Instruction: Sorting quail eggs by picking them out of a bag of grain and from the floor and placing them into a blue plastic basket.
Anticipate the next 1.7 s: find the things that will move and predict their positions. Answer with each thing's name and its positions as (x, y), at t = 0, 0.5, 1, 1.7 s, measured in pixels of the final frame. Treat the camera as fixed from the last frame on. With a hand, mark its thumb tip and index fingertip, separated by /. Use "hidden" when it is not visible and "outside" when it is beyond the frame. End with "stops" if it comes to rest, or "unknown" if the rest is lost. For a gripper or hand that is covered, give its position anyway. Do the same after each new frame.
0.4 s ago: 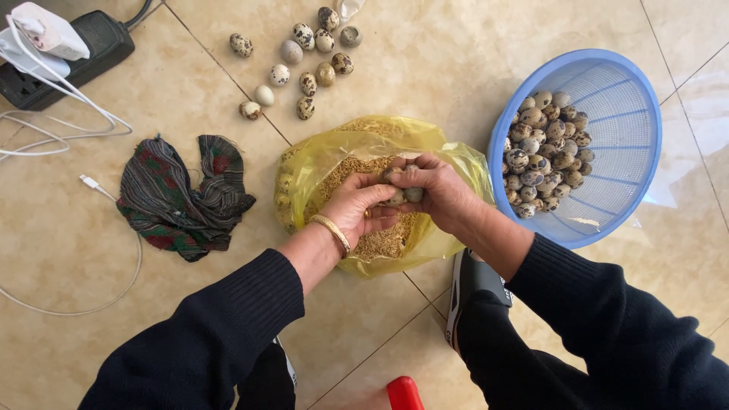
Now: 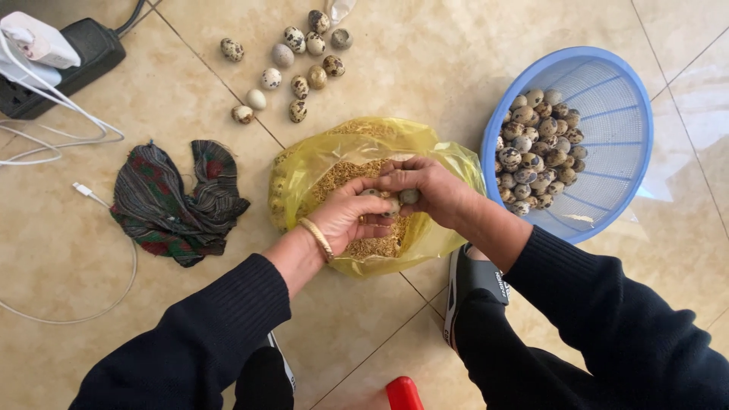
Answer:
small handful of speckled quail eggs: (387, 205) (392, 221) (549, 197) hidden
small handful of greyish quail eggs: (409, 196) (425, 205) (606, 180) (587, 169)
left hand: (392, 204)/(385, 185) (396, 210)/(390, 204) (551, 185)/(555, 175) (572, 141)/(567, 135)
right hand: (377, 181)/(380, 177) (401, 190)/(405, 184) (598, 153)/(602, 158) (599, 132)/(580, 141)

